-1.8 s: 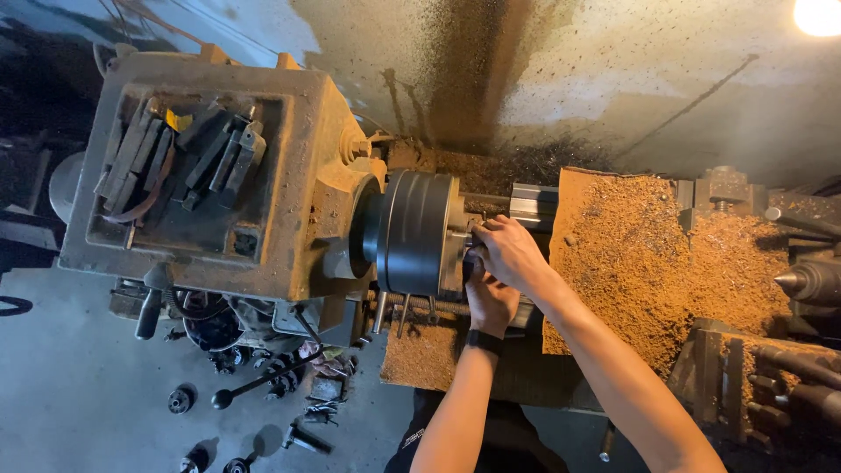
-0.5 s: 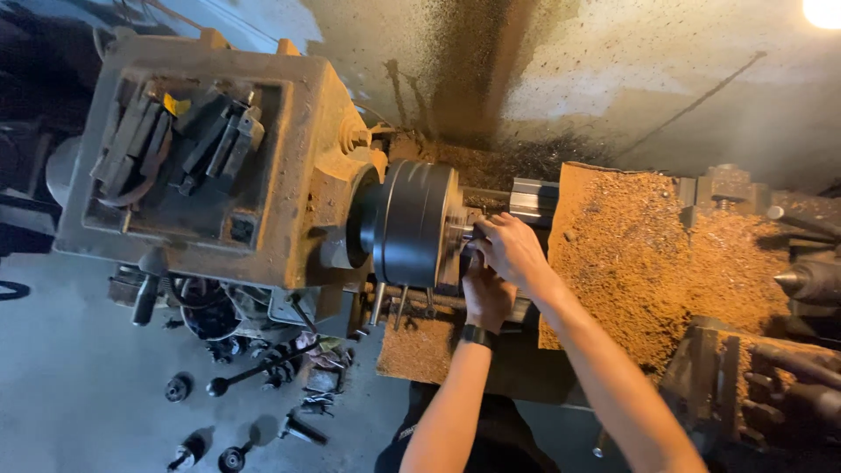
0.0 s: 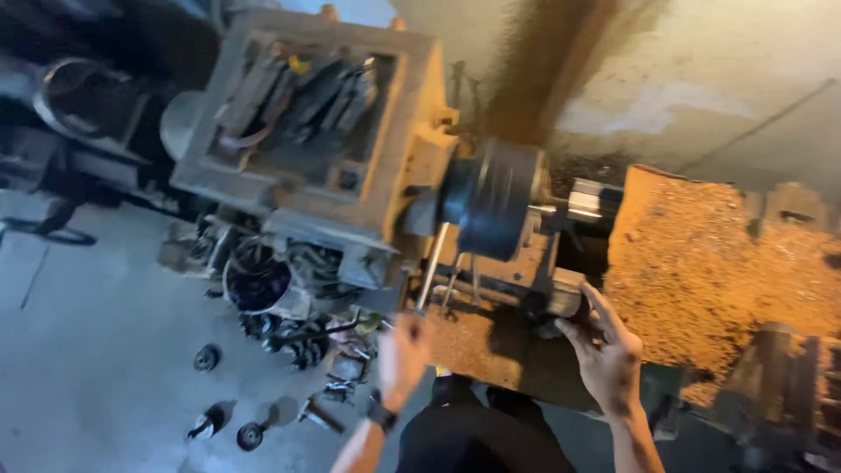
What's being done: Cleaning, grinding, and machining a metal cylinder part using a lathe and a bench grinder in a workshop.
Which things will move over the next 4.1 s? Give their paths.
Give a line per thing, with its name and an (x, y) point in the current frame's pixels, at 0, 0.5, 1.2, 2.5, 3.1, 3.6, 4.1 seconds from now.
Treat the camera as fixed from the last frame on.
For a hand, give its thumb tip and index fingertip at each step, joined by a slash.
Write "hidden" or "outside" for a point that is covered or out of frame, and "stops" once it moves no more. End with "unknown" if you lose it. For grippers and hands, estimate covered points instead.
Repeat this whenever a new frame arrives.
sandpaper strip: (576, 315) (458, 324) (289, 82) (280, 116) stops
T-handle chuck key: hidden hidden hidden (415, 341) (477, 270) (520, 151) (508, 169)
lathe switch lever: (362, 276) (343, 274) (357, 278) stops
left hand: (430, 326)/(422, 326) (362, 291)/(356, 276) (276, 115)/(269, 121) (422, 345)/(411, 339) (492, 263)/(486, 251) (535, 155)/(510, 123) (521, 183)/(479, 179)
right hand: (563, 323)/(584, 285) (452, 339)/(473, 280) (422, 307)/(439, 255) (545, 325)/(538, 320) (581, 352)/(572, 345) (616, 330)/(606, 321) (718, 43)/(741, 17)

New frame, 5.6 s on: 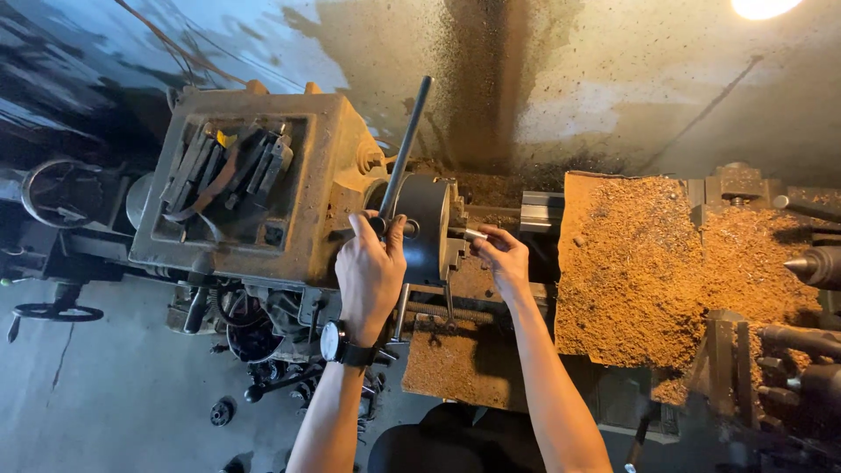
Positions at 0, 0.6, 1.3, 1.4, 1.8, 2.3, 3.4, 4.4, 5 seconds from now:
sandpaper strip: (214, 188) (214, 188) (214, 188) (214, 188) (214, 188) (214, 188) (214, 188) (570, 192) (511, 281)
T-handle chuck key: (388, 217) (387, 218) (397, 239) (400, 234) (397, 246) (408, 344) hidden hidden hidden
left hand: (400, 217)/(376, 220) (402, 218)/(378, 221) (396, 247)/(375, 216) (402, 248)/(388, 210) (411, 248)/(414, 201) (414, 372)/(408, 358) (404, 332)/(410, 326) (323, 325)/(315, 330) (494, 335)/(500, 329)
right hand: (481, 240)/(482, 226) (473, 239)/(475, 224) (498, 235)/(486, 230) (440, 292)/(432, 294) (396, 297)/(381, 311) (415, 383)/(418, 350) (327, 279)/(326, 267) (562, 209)/(560, 207) (517, 283)/(521, 280)

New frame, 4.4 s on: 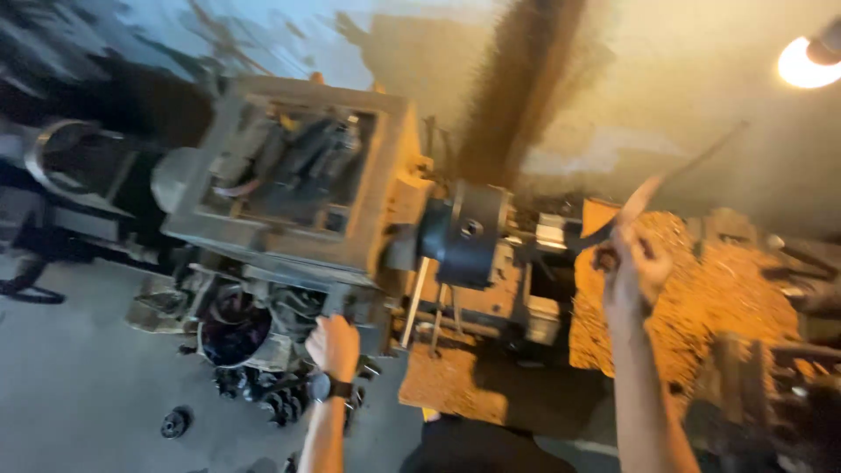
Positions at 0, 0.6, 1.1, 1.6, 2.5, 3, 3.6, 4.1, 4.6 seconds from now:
sandpaper strip: (628, 213) (544, 294) (523, 255) (518, 249) stops
lathe switch lever: (342, 315) (365, 317) stops
left hand: (348, 324)/(339, 329) (528, 343)/(531, 339) (518, 276)/(527, 272) (517, 264)/(523, 254) (520, 266)/(529, 265) (517, 267)/(526, 266) (519, 271)/(524, 273) (520, 268)/(524, 270) (512, 269)/(521, 269)
right hand: (618, 227)/(614, 227) (550, 296)/(552, 294) (531, 254)/(534, 240) (516, 259)/(514, 236) (520, 260)/(521, 240) (523, 262)/(523, 245) stops

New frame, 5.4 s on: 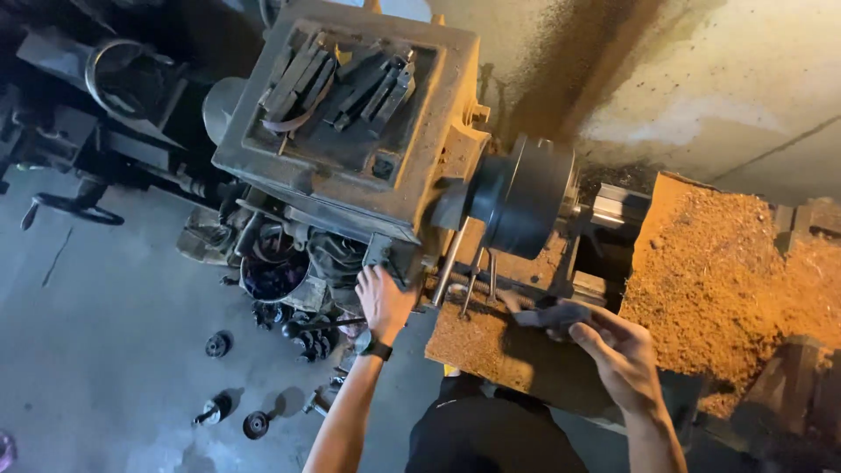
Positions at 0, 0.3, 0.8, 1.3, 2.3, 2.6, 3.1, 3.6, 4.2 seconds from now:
sandpaper strip: (545, 315) (494, 317) (450, 297) (312, 81) (332, 83) stops
T-handle chuck key: hidden hidden hidden hidden (452, 304) (427, 333) (509, 244) (495, 209) (463, 309)
left hand: (411, 284)/(382, 268) (377, 280)/(373, 260) (423, 303)/(433, 289) (325, 84)/(309, 73) (455, 312)/(450, 311) (434, 325)/(422, 317) (525, 241)/(516, 219) (523, 221)/(505, 202) (464, 324)/(463, 317)
right hand: (578, 327)/(567, 307) (547, 325)/(512, 308) (479, 310)/(471, 288) (497, 308)/(488, 294) (551, 323)/(545, 325) (583, 309)/(571, 311) (647, 354)/(633, 351) outside (555, 217)/(561, 202)

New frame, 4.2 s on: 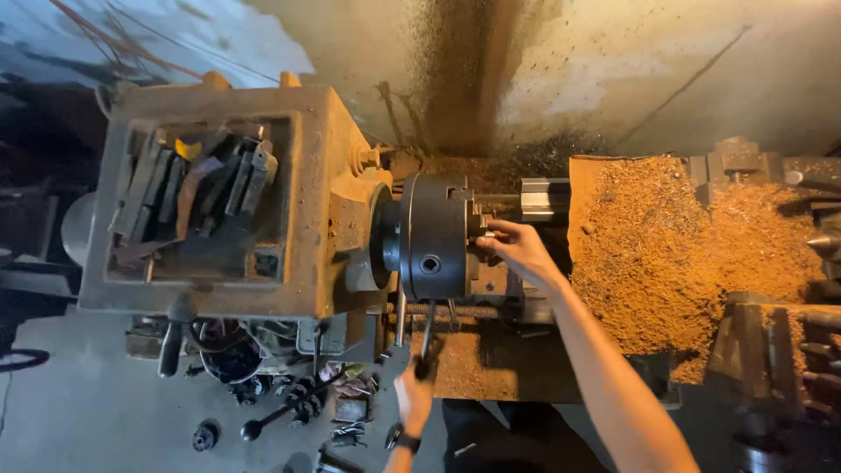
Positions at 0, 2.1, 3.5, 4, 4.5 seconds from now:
small metal cylinder: (489, 235) hidden outside outside outside
T-handle chuck key: (426, 349) (424, 314) hidden hidden hidden
left hand: (431, 365)/(428, 358) (462, 365)/(455, 339) outside outside outside
right hand: (481, 241)/(484, 221) (680, 209)/(653, 228) outside outside outside

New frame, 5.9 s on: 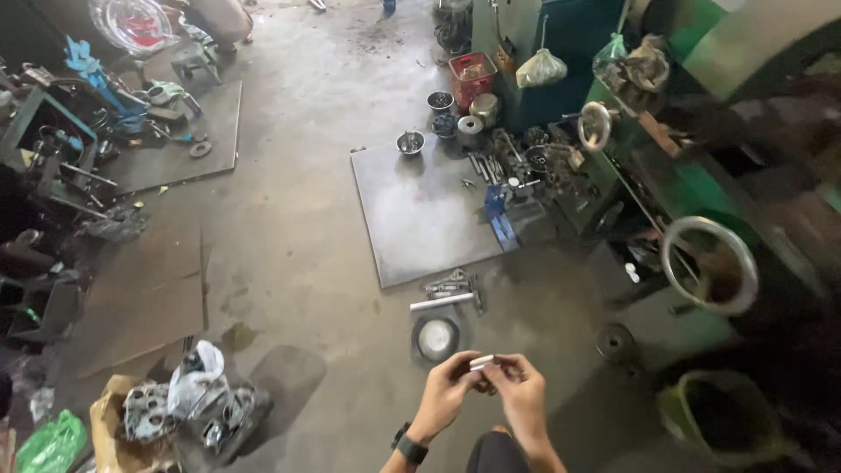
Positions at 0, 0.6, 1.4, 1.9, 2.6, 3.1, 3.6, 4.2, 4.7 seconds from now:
small metal cylinder: (481, 363) (458, 154) hidden hidden (458, 165) hidden hidden hidden (447, 168)
metal-handled hammer: hidden (480, 168) (480, 168) (480, 168) (480, 168) (480, 168) (473, 164) (462, 170) (464, 171)
left hand: (477, 372)/(482, 358) (453, 162)/(454, 153) unknown
right hand: (489, 367)/(489, 361) (456, 157)/(457, 154) unknown

